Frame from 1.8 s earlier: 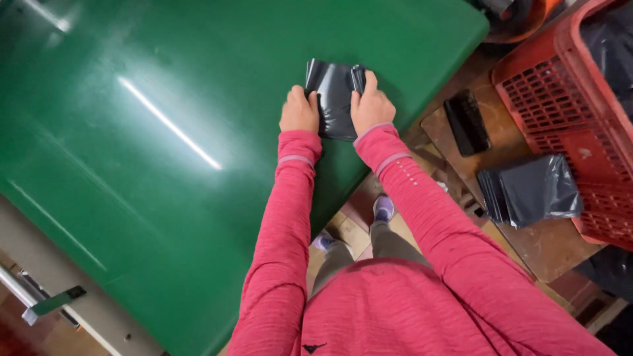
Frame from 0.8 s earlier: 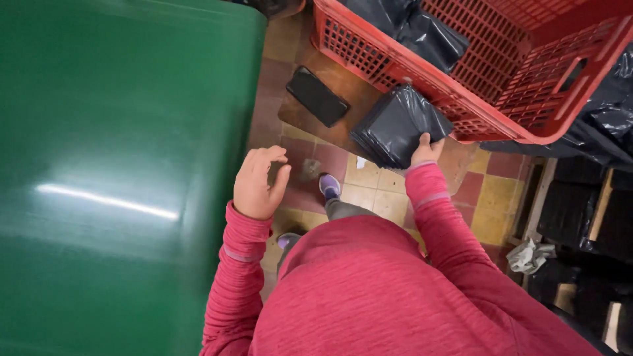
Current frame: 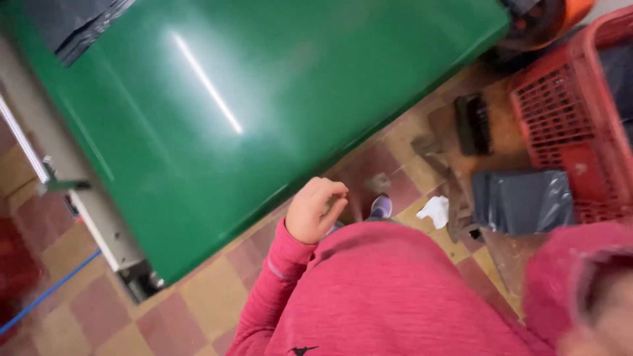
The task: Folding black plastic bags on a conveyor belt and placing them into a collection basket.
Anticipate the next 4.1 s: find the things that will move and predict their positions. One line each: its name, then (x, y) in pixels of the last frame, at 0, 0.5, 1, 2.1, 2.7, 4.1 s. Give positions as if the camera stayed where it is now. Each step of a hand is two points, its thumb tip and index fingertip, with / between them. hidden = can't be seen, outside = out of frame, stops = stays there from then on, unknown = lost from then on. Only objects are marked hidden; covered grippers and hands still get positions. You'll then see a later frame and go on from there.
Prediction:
black plastic bag: hidden (297, 94) (297, 94) (382, 72) (366, 3) (379, 22)
black plastic bag: (77, 22) (77, 22) (175, 176) (203, 162) stops
left hand: (344, 201)/(343, 193) (235, 260)/(233, 258) (233, 250)/(215, 241) (392, 188)/(405, 171) (294, 9)/(284, 15) (350, 114)/(345, 100)
right hand: (484, 190)/(516, 184) (430, 207)/(447, 201) (433, 207)/(442, 204) (482, 171)/(462, 137) outside (423, 75)/(414, 61)

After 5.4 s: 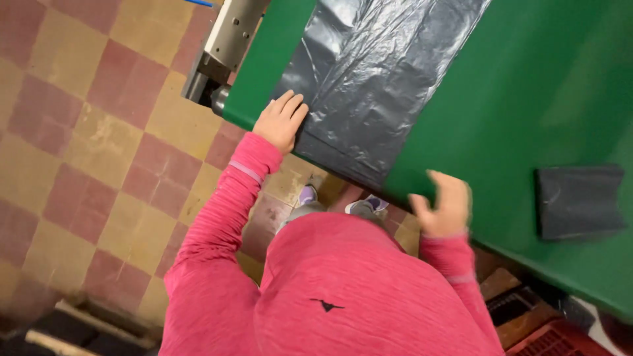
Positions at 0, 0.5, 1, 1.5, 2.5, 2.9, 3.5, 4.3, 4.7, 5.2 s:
black plastic bag: (381, 64) (343, 70) (346, 71) (323, 159) (337, 132) (347, 148) (363, 162) (521, 168) (513, 175) (507, 335)
left hand: (296, 128)/(308, 110) (277, 140)/(281, 133) (268, 157)/(275, 141) (291, 99)/(288, 93) (278, 80)/(288, 79) (312, 177)/(309, 173) (367, 149)/(353, 141) (556, 153)/(554, 140) (565, 174)/(564, 161) (608, 341)/outside
right hand: (417, 195)/(432, 172) (348, 169)/(348, 144) (344, 177)/(346, 173) (390, 129)/(394, 122) (383, 145)/(380, 137) (323, 185)/(323, 160) (385, 178)/(380, 173) (576, 193)/(618, 197) (594, 196)/outside outside

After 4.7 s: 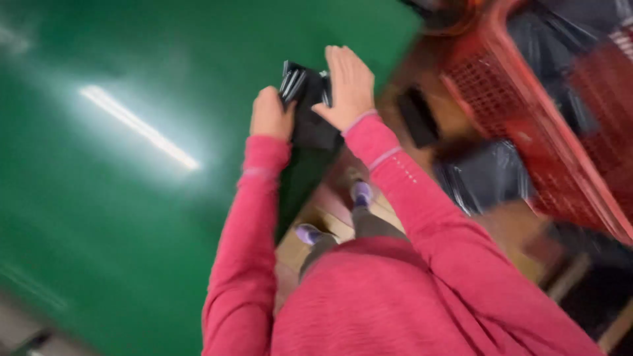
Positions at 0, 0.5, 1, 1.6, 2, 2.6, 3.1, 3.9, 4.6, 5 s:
black plastic bag: (311, 107) (475, 172) (480, 186) stops
black plastic bag: hidden hidden (230, 95) (244, 179) (207, 193) (197, 167) (172, 186) (247, 192) (238, 192) (238, 192)
black plastic bag: hidden hidden (103, 288) (103, 288) (103, 288) (103, 288) (103, 288) (103, 288) (103, 288) (108, 276)
left hand: (292, 101)/(277, 99) (431, 192)/(432, 177) (347, 224)/(335, 208) (288, 253)/(286, 243) (160, 210)/(154, 205) (151, 180)/(135, 182) (133, 220)/(158, 186) (243, 212)/(250, 213) (210, 260)/(208, 258) outside
right hand: (316, 95)/(336, 39) (511, 183)/(518, 175) (493, 226)/(488, 224) (350, 162)/(334, 155) (261, 136)/(252, 126) (194, 113)/(178, 93) (224, 175)/(210, 171) (283, 229)/(264, 221) (318, 207)/(320, 212) (217, 268)/(219, 263)

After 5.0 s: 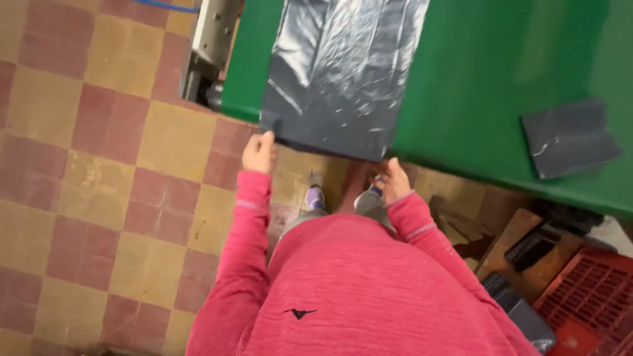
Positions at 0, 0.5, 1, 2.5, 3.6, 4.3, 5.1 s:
black plastic bag: (344, 64) (323, 72) (325, 109) (337, 126) (358, 147) (598, 185) outside
left hand: (269, 134)/(269, 145) (296, 145)/(299, 142) (261, 185)/(265, 175) (292, 132)/(276, 90) (344, 129)/(335, 113) (590, 159)/(578, 146) outside
right hand: (392, 160)/(381, 156) (378, 150)/(365, 145) (387, 198)/(386, 190) (367, 161)/(365, 152) (360, 163)/(360, 165) (624, 197)/outside outside

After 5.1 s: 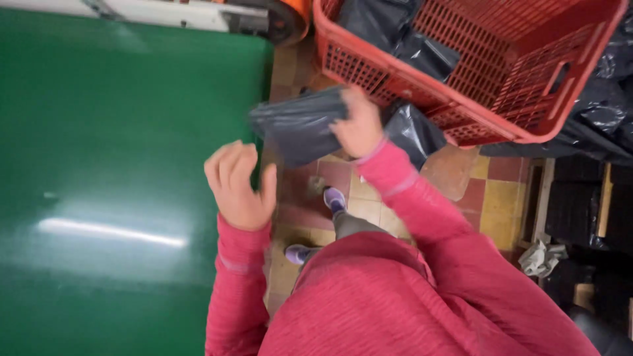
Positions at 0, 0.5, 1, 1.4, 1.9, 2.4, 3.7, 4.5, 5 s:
black plastic bag: (300, 127) outside outside outside outside outside outside outside hidden
black plastic bag: hidden hidden (2, 128) (2, 128) (198, 205) (172, 244) (150, 285) (205, 247) (230, 324)
left hand: (269, 164)/(254, 152) (285, 195)/(274, 186) (282, 230)/(267, 229) (286, 221)/(259, 215) (281, 230)/(272, 227) (146, 278)/(150, 273) (169, 290)/(172, 270) (207, 220)/(234, 225) (229, 253)/(213, 258)
right hand: (337, 122)/(338, 95) (401, 11)/(408, 3) (323, 72)/(319, 69) (298, 150)/(292, 146) (319, 165)/(307, 155) (190, 159)/(175, 147) (224, 198)/(215, 206) (274, 212)/(269, 214) (311, 178)/(309, 165)

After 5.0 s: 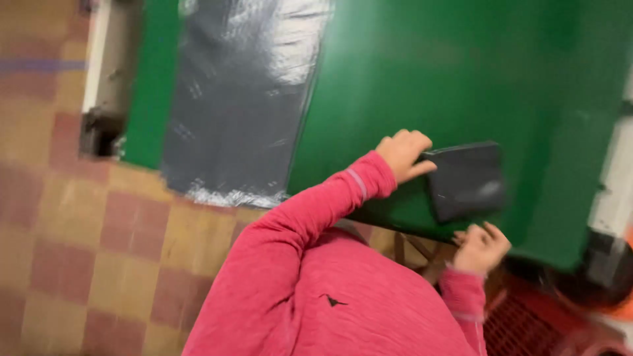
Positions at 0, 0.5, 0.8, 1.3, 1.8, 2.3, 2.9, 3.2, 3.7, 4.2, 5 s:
black plastic bag: (247, 99) (236, 80) (236, 67) (221, 84) (254, 105) (275, 125) (268, 129) (262, 141) (290, 165) (307, 163) (482, 170)
left hand: (425, 162)/(414, 144) (199, 153)/(200, 130) (206, 120)/(210, 110) (204, 159)/(208, 149) (183, 132)/(180, 121) (239, 65)/(231, 53) (184, 83)/(225, 87) (217, 167)/(210, 135) (261, 133)/(262, 160) (300, 145)/(291, 137) (484, 156)/(477, 135)
right hand: (470, 227)/(481, 223) (277, 181)/(281, 156) (267, 161)/(271, 126) (265, 172)/(253, 149) (317, 159)/(320, 152) (313, 92)/(323, 73) (304, 155)/(299, 148) (300, 175)/(297, 164) (281, 195)/(283, 185) (314, 174)/(311, 176) (503, 181)/(536, 183)

